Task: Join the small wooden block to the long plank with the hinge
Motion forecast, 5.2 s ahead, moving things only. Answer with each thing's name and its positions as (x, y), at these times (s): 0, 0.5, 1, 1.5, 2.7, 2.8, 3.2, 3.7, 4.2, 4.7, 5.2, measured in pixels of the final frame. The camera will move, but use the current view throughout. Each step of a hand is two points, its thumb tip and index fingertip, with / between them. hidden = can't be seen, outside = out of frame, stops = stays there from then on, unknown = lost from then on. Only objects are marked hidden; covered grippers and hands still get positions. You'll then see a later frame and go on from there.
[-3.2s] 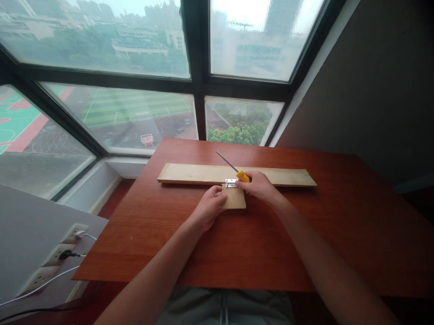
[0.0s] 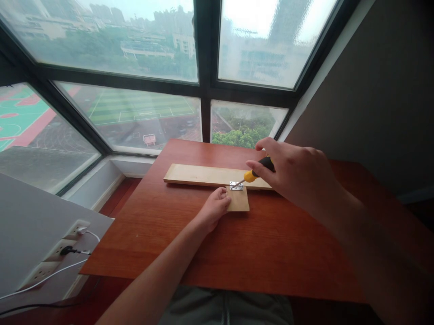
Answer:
yellow and black screwdriver: (251, 174) (250, 172) (249, 171) (248, 170) (245, 169) (243, 169) (243, 167) (241, 167) (242, 169) stops
right hand: (255, 162)/(259, 152) (255, 160)/(258, 151) (255, 162)/(255, 148) (254, 162)/(250, 146) (251, 161)/(243, 144) (249, 162)/(240, 146) (247, 157)/(242, 144) (245, 158)/(238, 145) (248, 158)/(243, 148) (243, 161)/(235, 147) (244, 162)/(234, 146)

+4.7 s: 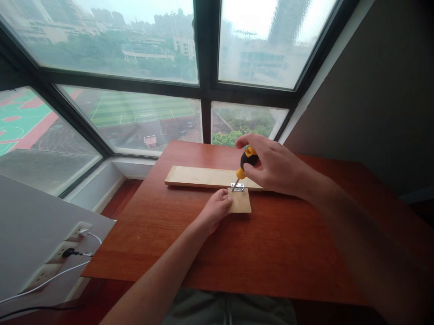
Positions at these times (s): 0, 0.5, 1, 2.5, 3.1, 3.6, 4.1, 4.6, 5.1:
right hand: (244, 162)/(236, 149) (246, 163)/(235, 148) (240, 153)/(238, 143) (247, 163)/(235, 150) (240, 160)/(237, 146) stops

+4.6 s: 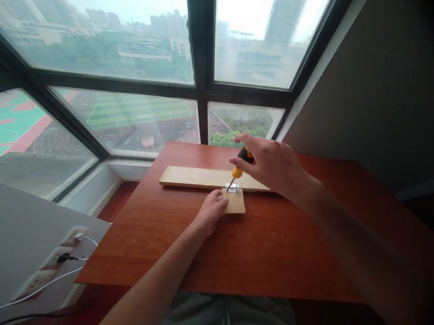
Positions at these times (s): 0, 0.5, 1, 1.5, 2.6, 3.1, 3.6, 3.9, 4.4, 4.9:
yellow and black screwdriver: (237, 171) (236, 171) (236, 172) (252, 167) (254, 170) (252, 169) stops
right hand: (235, 160)/(237, 143) (233, 161)/(236, 146) (233, 161)/(235, 145) (252, 152)/(257, 141) (254, 157)/(258, 147) (256, 156)/(255, 146) (254, 156)/(254, 144) (249, 159)/(249, 141) (251, 154)/(256, 140) (254, 153)/(253, 140)

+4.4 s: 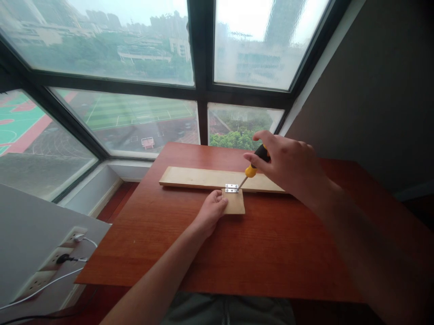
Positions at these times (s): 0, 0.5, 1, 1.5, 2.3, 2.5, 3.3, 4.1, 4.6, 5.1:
right hand: (251, 155)/(255, 140) (254, 154)/(252, 141) (254, 157)/(249, 141) (254, 160)/(245, 144) (247, 158)/(243, 138) (250, 158)/(247, 141) (249, 157)/(253, 146) (252, 162)/(245, 149) (249, 159)/(251, 145) (254, 170)/(240, 151)

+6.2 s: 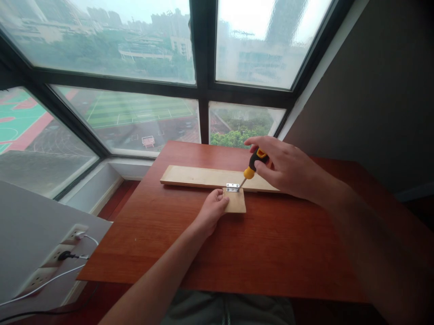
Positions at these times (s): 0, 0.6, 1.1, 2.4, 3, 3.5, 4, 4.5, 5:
right hand: (256, 161)/(244, 145) (252, 161)/(253, 145) (252, 164)/(249, 145) (249, 163)/(247, 142) (251, 165)/(248, 145) (248, 160)/(253, 139) (249, 160)/(257, 142) (253, 160)/(254, 143) (246, 156)/(259, 148)

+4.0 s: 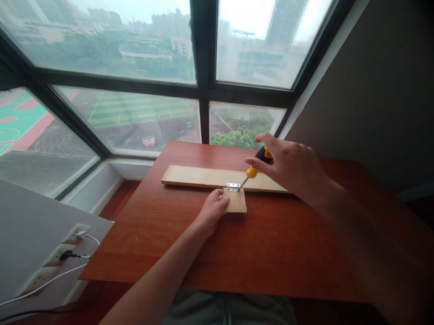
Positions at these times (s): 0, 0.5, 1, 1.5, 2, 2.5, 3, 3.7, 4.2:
yellow and black screwdriver: (252, 171) (253, 170) (252, 169) (244, 171) (240, 171) (239, 175) (240, 175) (243, 175) (266, 170)
right hand: (250, 159)/(257, 142) (254, 159)/(255, 143) (247, 156)/(260, 148) (239, 157)/(254, 152) (237, 163)/(240, 153) (240, 167)/(232, 147) (245, 169)/(233, 154) (238, 160)/(261, 163) (280, 147)/(284, 162)

